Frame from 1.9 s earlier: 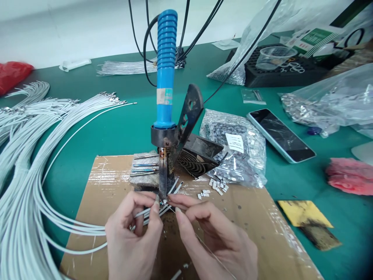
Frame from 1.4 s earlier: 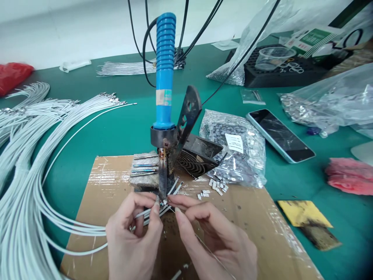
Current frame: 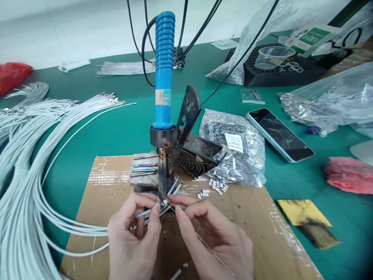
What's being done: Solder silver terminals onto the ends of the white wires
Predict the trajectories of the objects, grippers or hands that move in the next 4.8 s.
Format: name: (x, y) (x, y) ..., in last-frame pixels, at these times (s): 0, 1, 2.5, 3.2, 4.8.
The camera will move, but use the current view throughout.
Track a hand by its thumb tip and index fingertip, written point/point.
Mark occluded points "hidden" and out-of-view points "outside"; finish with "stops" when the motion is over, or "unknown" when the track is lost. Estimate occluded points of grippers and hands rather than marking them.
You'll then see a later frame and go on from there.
white wire: (79, 255) (76, 253) outside outside hidden
thin solder wire: (207, 247) (207, 247) (215, 269) (218, 276) (265, 262)
small silver terminal: (165, 202) (165, 203) (175, 236) (176, 242) hidden
small silver terminal: (206, 191) (206, 191) (206, 191) (206, 191) (210, 212)
left hand: (156, 204)/(158, 212) (159, 204)/(159, 215) (170, 242)/(163, 248) (171, 248)/(164, 256) unknown
right hand: (178, 209)/(179, 227) (174, 211)/(175, 223) (180, 226)/(181, 246) (179, 232)/(182, 252) (211, 211)/(211, 212)

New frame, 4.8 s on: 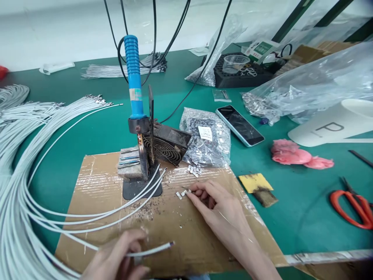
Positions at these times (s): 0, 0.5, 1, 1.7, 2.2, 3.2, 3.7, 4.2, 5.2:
white wire: hidden (88, 240) (86, 241) (84, 231) (85, 233) (88, 233) (85, 233) (82, 234) (82, 230)
thin solder wire: (227, 221) (222, 232) (195, 236) (203, 224) (197, 237) (190, 236) (196, 234) stops
small silver terminal: (189, 191) (182, 209) (160, 225) (172, 219) (161, 230) (161, 229) (161, 221) hidden hidden
right hand: (189, 191)/(190, 192) (181, 206)/(182, 214) (161, 217)/(164, 230) (169, 210)/(167, 216) (159, 221)/(153, 225) (159, 222)/(158, 233) (162, 222)/(159, 236) unknown

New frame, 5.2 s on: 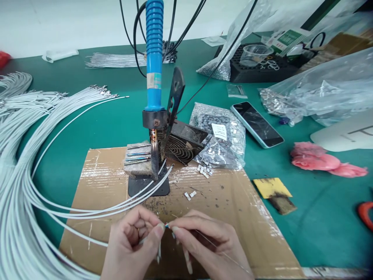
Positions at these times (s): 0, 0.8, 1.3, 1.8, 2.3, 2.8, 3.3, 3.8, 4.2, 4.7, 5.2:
thin solder wire: (208, 240) (217, 245) (208, 247) (212, 244) (207, 245) (211, 244) (211, 251) (211, 233) (212, 236) (210, 236) (208, 236)
right hand: (171, 227)/(166, 230) (182, 226)/(178, 229) (172, 233)/(167, 231) (175, 226)/(171, 228) (174, 236)/(166, 230) (174, 231)/(169, 231) (177, 234)/(169, 229) (175, 217)/(172, 222) (173, 218)/(169, 217) (172, 219)/(167, 217) (172, 220)/(166, 215)

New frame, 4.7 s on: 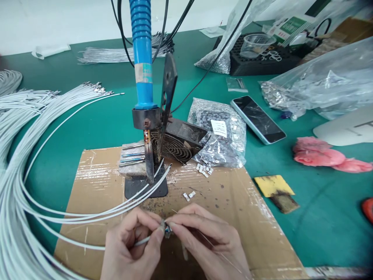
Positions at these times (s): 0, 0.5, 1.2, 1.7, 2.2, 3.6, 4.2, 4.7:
white wire: (85, 245) (85, 246) (74, 245) (71, 241) (72, 240) (70, 237) (67, 239) (68, 240)
thin solder wire: (210, 243) (208, 242) (188, 222) hidden hidden (185, 213) (187, 218) (187, 219)
small silver terminal: (169, 228) (169, 227) (160, 196) (155, 189) stops
left hand: (169, 231)/(160, 236) (167, 231)/(160, 236) (153, 202)/(149, 209) (150, 195)/(147, 202) (150, 193)/(148, 198) (143, 188)/(145, 193) (146, 190)/(144, 194) (148, 191)/(145, 194)
right hand: (170, 224)/(163, 222) (169, 224)/(163, 220) (182, 204)/(183, 224) unknown

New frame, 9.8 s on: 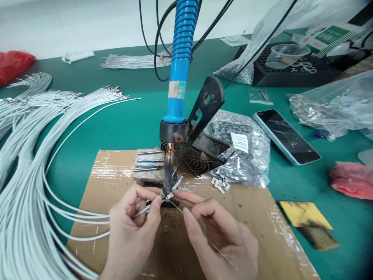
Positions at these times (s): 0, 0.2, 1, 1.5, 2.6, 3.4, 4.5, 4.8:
white wire: (85, 239) (84, 239) (88, 252) (87, 253) (93, 252) (77, 230) (81, 246) (84, 248)
thin solder wire: (207, 240) (207, 240) (215, 263) (209, 260) (219, 267) hidden hidden (215, 246)
yellow sponge: (305, 214) (305, 214) (305, 214) (305, 214) (305, 214) (265, 213) (165, 202) (168, 205)
left hand: (163, 200)/(160, 204) (159, 198)/(158, 201) (166, 224)/(157, 236) (172, 229)/(159, 242) (176, 233)/(163, 244) (154, 218)/(144, 205) (159, 205)/(165, 202) (163, 206)/(164, 203)
right hand: (185, 208)/(187, 227) (185, 208)/(187, 229) (181, 227)/(172, 228) (172, 233)/(171, 240) (187, 244)/(178, 242) (275, 217)/(284, 210) (178, 211)/(165, 204) (174, 204)/(169, 200)

